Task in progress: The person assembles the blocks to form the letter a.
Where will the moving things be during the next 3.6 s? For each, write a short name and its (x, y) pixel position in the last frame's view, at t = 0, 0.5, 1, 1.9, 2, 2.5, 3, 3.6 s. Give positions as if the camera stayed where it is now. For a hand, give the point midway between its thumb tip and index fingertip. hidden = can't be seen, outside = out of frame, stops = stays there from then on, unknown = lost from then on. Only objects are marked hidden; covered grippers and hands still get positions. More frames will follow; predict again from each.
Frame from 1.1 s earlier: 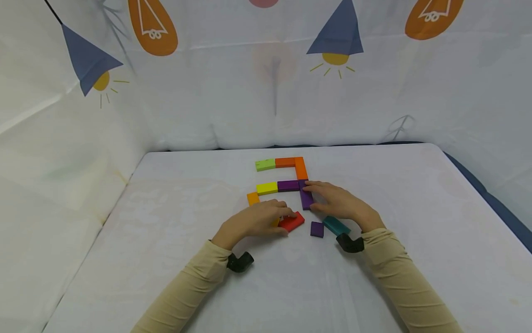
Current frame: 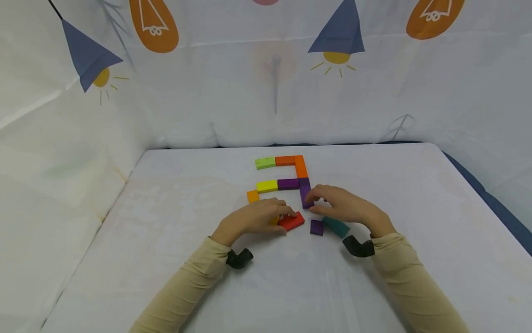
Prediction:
right hand: (310, 208) (317, 228) (319, 231) unknown

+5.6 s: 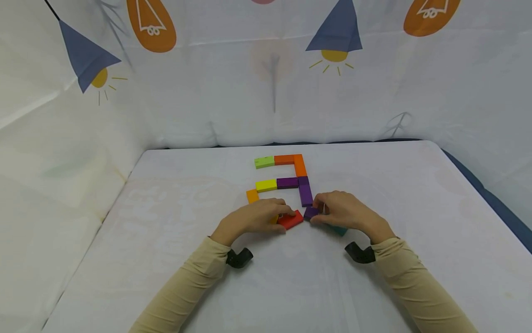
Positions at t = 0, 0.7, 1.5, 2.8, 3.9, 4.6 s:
teal rectangular block: (338, 228) (338, 228) (338, 228) (335, 223) (329, 221) (325, 216)
right hand: (315, 219) (315, 217) (314, 218) (329, 221) (326, 222) (323, 221)

